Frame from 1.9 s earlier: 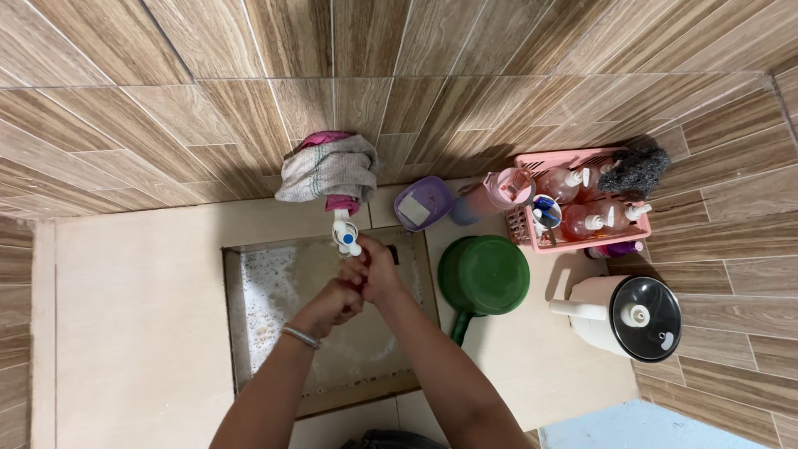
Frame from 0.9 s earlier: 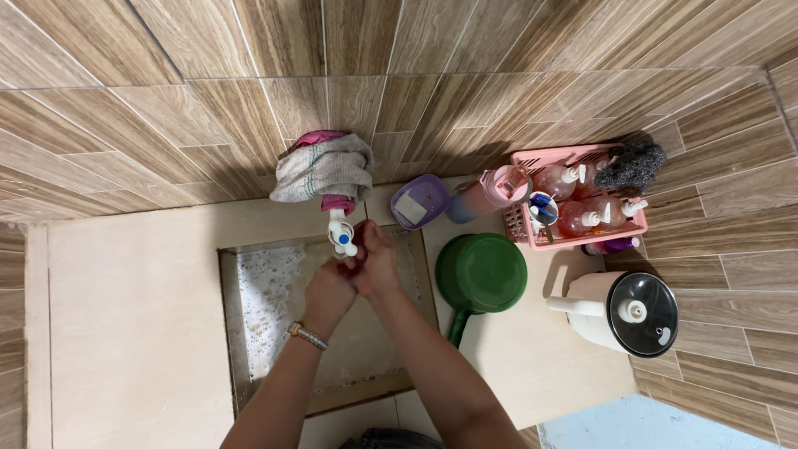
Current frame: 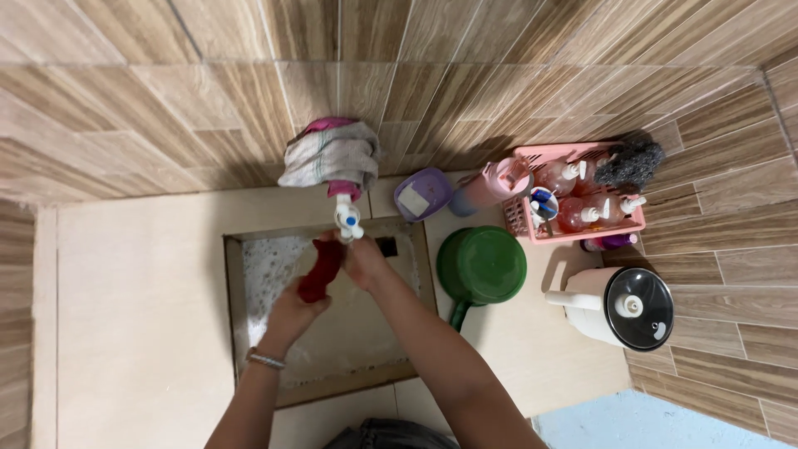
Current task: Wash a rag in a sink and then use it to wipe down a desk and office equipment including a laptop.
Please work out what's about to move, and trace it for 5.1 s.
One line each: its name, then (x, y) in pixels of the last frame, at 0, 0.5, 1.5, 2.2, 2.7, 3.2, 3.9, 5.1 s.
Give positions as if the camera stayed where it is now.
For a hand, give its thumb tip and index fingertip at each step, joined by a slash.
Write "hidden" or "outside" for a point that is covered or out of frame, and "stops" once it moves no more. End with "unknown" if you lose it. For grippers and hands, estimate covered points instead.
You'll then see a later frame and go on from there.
red rag: (320, 271) (255, 327) (235, 367) (240, 372) (240, 372) (228, 373) (231, 370) (233, 368)
left hand: (329, 300)/(314, 285) (273, 348)/(254, 331) (250, 388)/(236, 371) (253, 398)/(241, 370) (253, 397)/(243, 369) (244, 391)/(235, 367) (245, 390)/(236, 367) (249, 387)/(238, 367)
right hand: (339, 231)/(331, 235) (362, 230)/(347, 228) (311, 259)/(301, 251) (304, 240)/(295, 240) (381, 240)/(373, 234) (336, 255)/(328, 254) (382, 231)/(370, 228) (336, 233)/(321, 229)

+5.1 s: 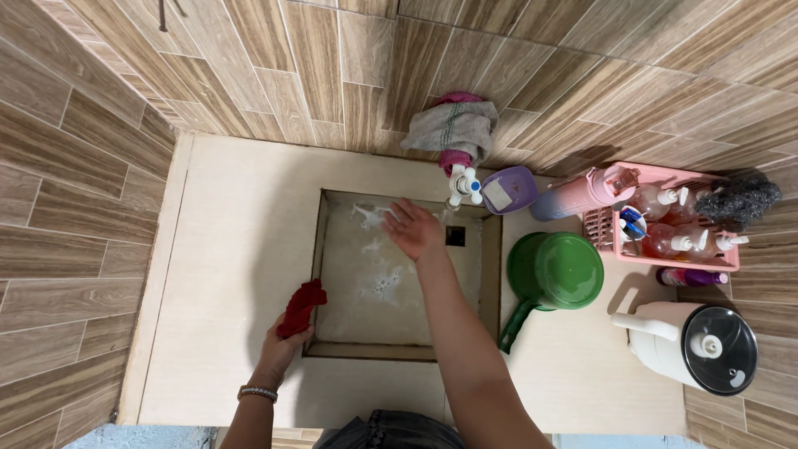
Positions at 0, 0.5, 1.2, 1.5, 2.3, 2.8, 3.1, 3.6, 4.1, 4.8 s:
right hand: (414, 207)/(400, 201) (449, 214)/(441, 206) (476, 272)/(476, 273) (443, 228)/(430, 228) (475, 235)/(480, 232) (443, 218)/(436, 213) (393, 225)/(383, 208) (328, 292)/(324, 263) (345, 256)/(352, 235) (334, 307)/(332, 278)

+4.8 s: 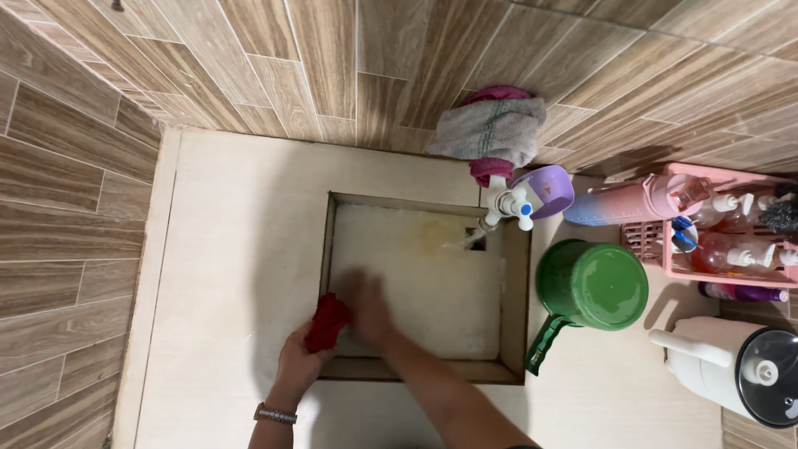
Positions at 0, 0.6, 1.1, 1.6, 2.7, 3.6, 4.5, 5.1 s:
red rag: (327, 322) (327, 321) (324, 321) (321, 320) (451, 241) (474, 246) (462, 233) (454, 248)
left hand: (335, 349)/(329, 324) (337, 346)/(331, 319) (331, 347)/(327, 319) (330, 346)/(323, 320) (462, 248)/(451, 229) (481, 235)/(471, 229) (470, 231)/(466, 217) (463, 248)/(463, 228)
right hand: (347, 315)/(344, 283) (392, 284)/(393, 257) (377, 234)/(386, 208) (375, 360)/(353, 328) (460, 237)/(447, 231) (524, 237)/(510, 195) (522, 234)/(515, 219) (494, 235)/(505, 222)

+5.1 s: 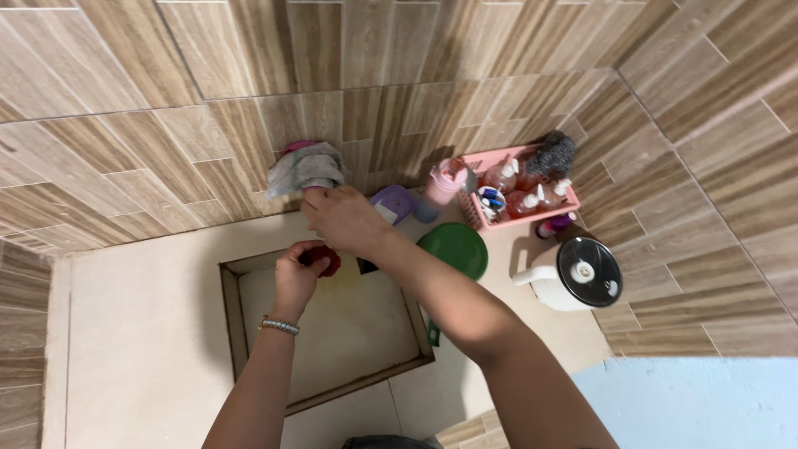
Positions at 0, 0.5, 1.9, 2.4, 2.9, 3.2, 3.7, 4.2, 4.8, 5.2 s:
red rag: (320, 261) (329, 291) (371, 265) (363, 257) (357, 259) (353, 261) (371, 305) (441, 353) outside outside
left hand: (327, 258)/(322, 244) (332, 288)/(329, 275) (362, 267)/(365, 253) (357, 261)/(355, 254) (361, 267)/(357, 270) (359, 276)/(359, 273) (356, 319)/(332, 302) (438, 322)/(438, 319) outside outside
right hand: (316, 230)/(318, 218) (300, 219)/(315, 208) (371, 289)/(365, 273) (362, 264)/(362, 255) (361, 258)/(362, 253) (362, 258)/(359, 252) (375, 317)/(385, 303) (430, 379)/(441, 351) outside outside

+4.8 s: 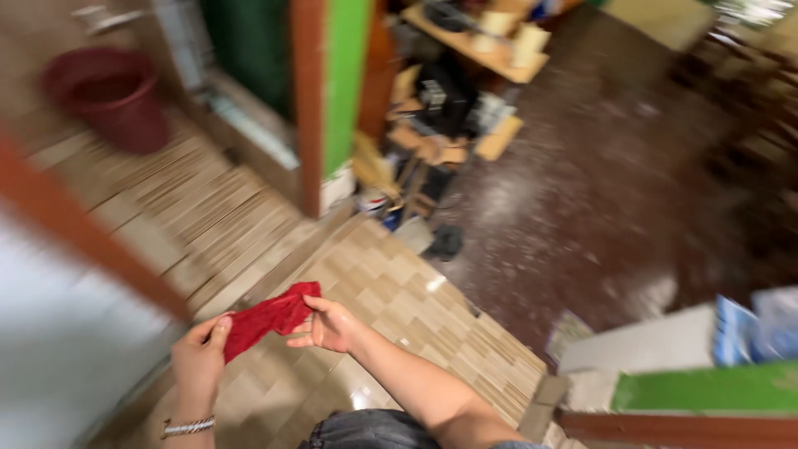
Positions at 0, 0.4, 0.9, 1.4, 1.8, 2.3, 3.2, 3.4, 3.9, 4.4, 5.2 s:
red rag: (267, 319) (427, 255) (477, 204) (517, 206) (577, 181) (597, 146) (595, 89) (598, 76) (609, 40) (599, 24) outside
left hand: (226, 319)/(228, 314) (405, 223)/(406, 213) (482, 205)/(494, 201) (523, 189)/(537, 192) (572, 172)/(585, 174) (594, 133)/(600, 133) (608, 74)/(610, 74) (606, 69)/(608, 67) (598, 38)/(599, 39) (587, 21)/(586, 26) outside
right hand: (304, 294)/(284, 301) (455, 272)/(450, 259) (475, 217)/(483, 207) (526, 206)/(528, 203) (578, 186)/(579, 186) (615, 145)/(612, 148) (591, 91)/(586, 96) (593, 76)/(587, 77) (616, 38)/(607, 36) (609, 18)/(599, 18) outside/(570, 1)

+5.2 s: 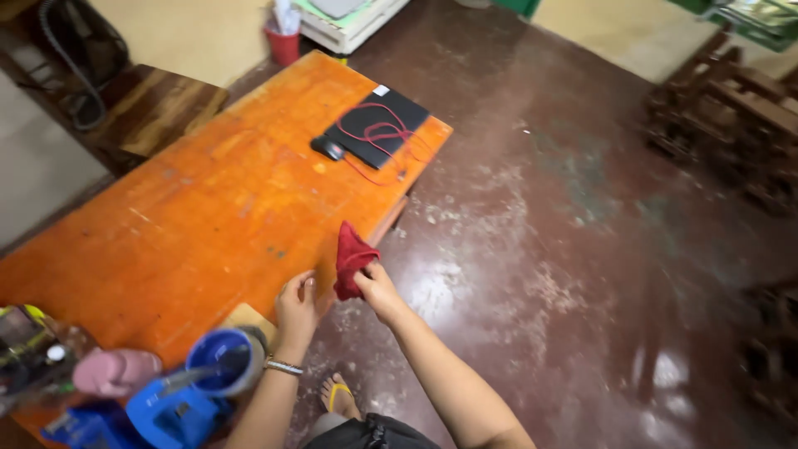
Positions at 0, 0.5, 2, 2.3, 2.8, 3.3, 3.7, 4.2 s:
red rag: (352, 259) (298, 234) (241, 103) (340, 84) (157, 173) (47, 244) (169, 238) (259, 200)
left hand: (310, 279)/(309, 272) (266, 267)/(251, 257) (237, 279)/(199, 276) (233, 252)/(196, 250) (236, 242)/(197, 242) (233, 236)/(201, 242) (202, 246)/(174, 258) (214, 245)/(215, 245)
right hand: (352, 273)/(343, 271) (279, 261)/(284, 224) (232, 105)/(224, 90) (322, 79)/(334, 66) (149, 202)/(124, 184) (41, 279)/(0, 269) (209, 253)/(173, 265) (257, 234)/(234, 218)

